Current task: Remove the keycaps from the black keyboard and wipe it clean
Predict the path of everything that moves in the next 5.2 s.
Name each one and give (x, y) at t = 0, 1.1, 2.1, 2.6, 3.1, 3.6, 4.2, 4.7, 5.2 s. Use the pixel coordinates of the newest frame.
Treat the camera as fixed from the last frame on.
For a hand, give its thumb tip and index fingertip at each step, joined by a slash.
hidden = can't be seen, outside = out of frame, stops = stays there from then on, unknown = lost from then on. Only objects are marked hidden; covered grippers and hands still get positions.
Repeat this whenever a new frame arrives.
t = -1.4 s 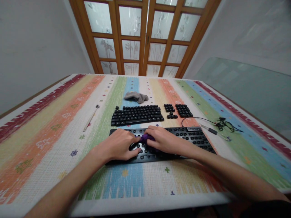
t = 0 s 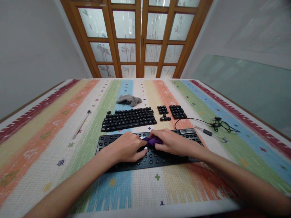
purple cleaning cloth: (151, 141) (177, 139) (197, 137) (205, 137) (212, 136) (190, 134) (118, 147) (104, 151) (103, 154)
left hand: (146, 151)/(141, 151) (169, 148)/(164, 145) (187, 145)/(183, 141) (197, 147)/(190, 140) (202, 146)/(195, 139) (179, 140)/(181, 127) (111, 145)/(114, 145) (93, 152)/(99, 151) (92, 155)/(100, 155)
right hand: (155, 145)/(151, 143) (179, 141)/(173, 138) (198, 139)/(192, 136) (206, 139)/(200, 136) (212, 139)/(206, 136) (193, 133)/(187, 129) (124, 147)/(119, 145) (110, 152)/(107, 150) (109, 155)/(105, 153)

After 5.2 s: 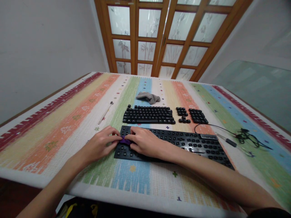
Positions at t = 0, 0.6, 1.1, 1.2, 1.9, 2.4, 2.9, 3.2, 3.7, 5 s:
purple cleaning cloth: (125, 141) (130, 140) (132, 140) (133, 140) (138, 140) (142, 140) (144, 140) (147, 141) (154, 142) (181, 144)
left hand: (117, 140)/(123, 141) (125, 146)/(128, 143) (125, 141)/(128, 142) (125, 140)/(128, 142) (131, 145)/(135, 143) (135, 142)/(137, 143) (138, 144)/(140, 145) (144, 149)/(142, 146) (152, 151)/(148, 148) (178, 155)/(172, 151)
right hand: (130, 144)/(126, 141) (134, 144)/(132, 143) (136, 143)/(134, 143) (137, 143)/(135, 143) (143, 143)/(140, 143) (146, 144)/(145, 145) (146, 144)/(144, 144) (149, 144)/(147, 144) (156, 145)/(153, 144) (182, 148)/(179, 146)

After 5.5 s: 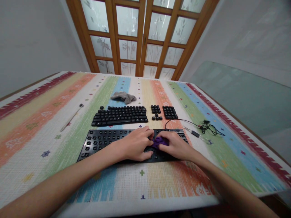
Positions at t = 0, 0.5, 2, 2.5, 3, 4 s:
purple cleaning cloth: (159, 142) (164, 142) (179, 141) (191, 141) (192, 141) (187, 141)
left hand: (153, 154)/(150, 149) (158, 154)/(155, 147) (171, 153)/(170, 145) (187, 159)/(181, 144) (192, 156)/(185, 144) (181, 155)/(179, 145)
right hand: (160, 145)/(157, 143) (165, 144)/(162, 143) (179, 143)/(176, 142) (189, 142)/(184, 141) (191, 142)/(187, 142) (188, 143)/(183, 141)

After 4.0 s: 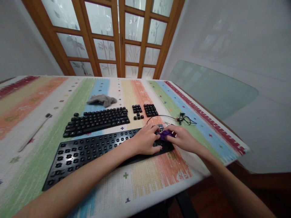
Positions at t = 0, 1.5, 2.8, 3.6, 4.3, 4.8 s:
purple cleaning cloth: (166, 135) (89, 151) (17, 175) (61, 168) (74, 166) (78, 164)
left hand: (162, 149)/(160, 140) (70, 171)/(82, 157) (1, 192)/(7, 177) (51, 182)/(56, 175) (70, 179)/(70, 168) (64, 172)/(70, 169)
right hand: (166, 136)/(162, 136) (92, 152)/(85, 152) (34, 170)/(23, 174) (64, 170)/(65, 168) (73, 167)/(73, 166) (77, 165)/(75, 167)

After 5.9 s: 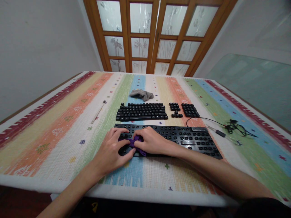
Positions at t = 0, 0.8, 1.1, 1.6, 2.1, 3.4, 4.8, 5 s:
purple cleaning cloth: (136, 144) (153, 143) (160, 143) (171, 145) (181, 145) (182, 145) (207, 146) (213, 146)
left hand: (133, 148)/(133, 144) (150, 154)/(149, 146) (158, 157)/(156, 146) (166, 159)/(164, 147) (177, 158)/(173, 149) (175, 158)/(174, 150) (132, 138)/(133, 131) (132, 138)/(133, 131)
right hand: (136, 142)/(134, 144) (154, 142)/(150, 144) (160, 142)/(156, 144) (172, 143)/(166, 144) (182, 143)/(174, 143) (184, 144)/(178, 144) (218, 148)/(205, 148) (224, 148)/(216, 152)

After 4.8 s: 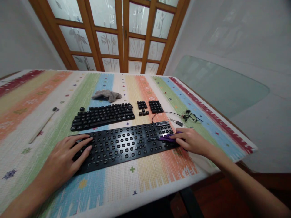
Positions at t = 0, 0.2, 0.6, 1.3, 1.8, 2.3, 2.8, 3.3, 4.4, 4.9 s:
purple cleaning cloth: (168, 139) (173, 137) (183, 135) (65, 169) (64, 170) (71, 167) (78, 166) (85, 162) (94, 158) (98, 156)
left hand: (89, 151)/(93, 141) (89, 150)/(92, 141) (86, 154)/(90, 141) (24, 185)/(28, 166) (53, 186)/(59, 174) (63, 180)/(68, 171) (68, 177)/(70, 169) (73, 175)/(73, 167) (86, 172)/(84, 166) (93, 171)/(90, 164)
right hand: (175, 138)/(168, 140) (180, 137)/(176, 141) (186, 132)/(182, 137) (79, 170)/(70, 167) (75, 168)/(75, 168) (78, 166)/(77, 163) (80, 165)/(76, 163) (83, 159)/(79, 160) (94, 153)/(88, 156) (100, 153)/(93, 156)

